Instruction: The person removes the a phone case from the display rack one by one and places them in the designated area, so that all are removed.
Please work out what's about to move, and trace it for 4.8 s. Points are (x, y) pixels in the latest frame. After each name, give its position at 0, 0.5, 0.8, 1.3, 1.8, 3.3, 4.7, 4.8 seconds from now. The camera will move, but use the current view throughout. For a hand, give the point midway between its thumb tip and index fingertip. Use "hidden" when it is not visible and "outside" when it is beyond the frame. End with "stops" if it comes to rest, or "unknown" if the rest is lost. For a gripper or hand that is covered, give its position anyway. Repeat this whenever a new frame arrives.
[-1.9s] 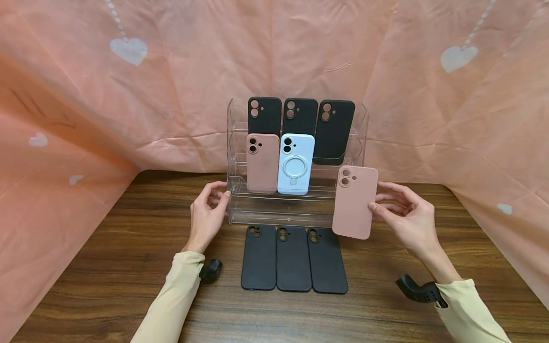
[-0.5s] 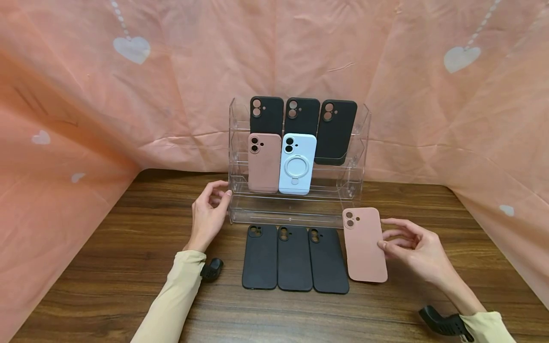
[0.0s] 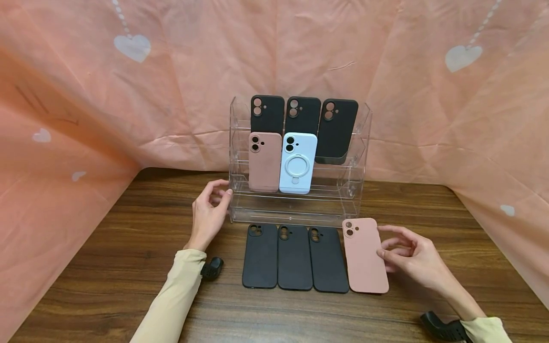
right hand: (382, 241) (378, 248) (373, 251) (369, 250) (371, 249) (362, 176) (323, 160) (321, 160)

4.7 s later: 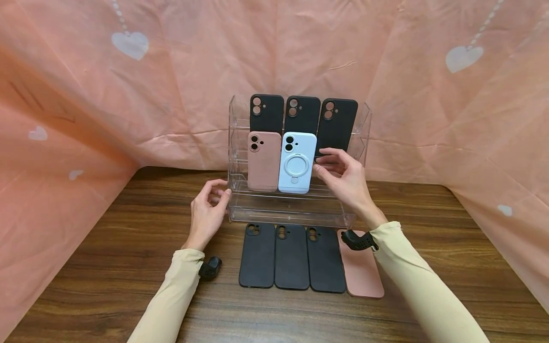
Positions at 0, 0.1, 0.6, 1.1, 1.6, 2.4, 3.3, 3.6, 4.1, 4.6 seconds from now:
light blue phone case with ring: (298, 162) (298, 162) (298, 162) (297, 163) (298, 163) (298, 162) (312, 148) (318, 145) (329, 147) (337, 157)
right hand: (322, 160) (320, 160) (318, 159) (317, 162) (317, 163) (319, 161) (333, 150) (340, 148) (350, 149) (360, 160)

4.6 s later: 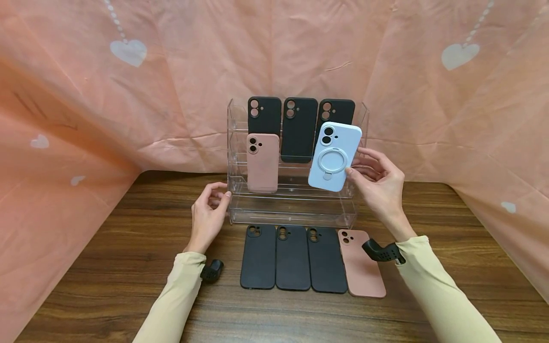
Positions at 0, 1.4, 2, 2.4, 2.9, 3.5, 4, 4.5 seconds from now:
light blue phone case with ring: (335, 157) (363, 192) (379, 209) (382, 218) (393, 237) (401, 254) (398, 259) (396, 261)
right hand: (358, 160) (388, 194) (403, 210) (406, 219) (418, 234) (424, 247) (418, 251) (413, 254)

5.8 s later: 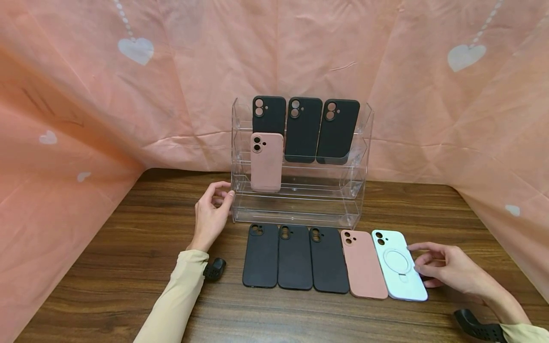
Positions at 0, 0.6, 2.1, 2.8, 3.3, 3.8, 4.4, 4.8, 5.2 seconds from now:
right hand: (414, 260) (416, 250) (368, 189) (340, 179) (322, 173) (306, 170) (290, 168) (284, 167) (284, 167)

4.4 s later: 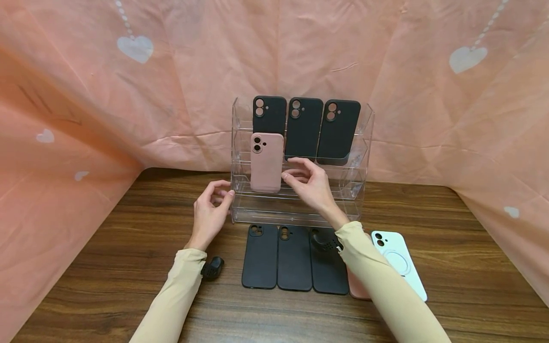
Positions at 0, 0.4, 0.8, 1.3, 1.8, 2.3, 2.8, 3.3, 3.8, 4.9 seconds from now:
pink phone case: (267, 163) (267, 163) (267, 161) (275, 152) (283, 157) (296, 169) (310, 182) (327, 194) (345, 202) (383, 220)
right hand: (291, 168) (284, 167) (285, 168) (292, 161) (300, 165) (314, 176) (329, 188) (344, 199) (362, 208) (403, 225)

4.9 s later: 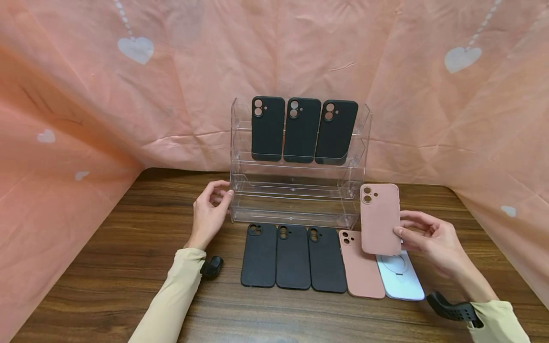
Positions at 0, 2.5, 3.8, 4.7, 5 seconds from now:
pink phone case: (381, 219) (435, 268) stops
right hand: (400, 224) (450, 260) (444, 258) (437, 249) (430, 236)

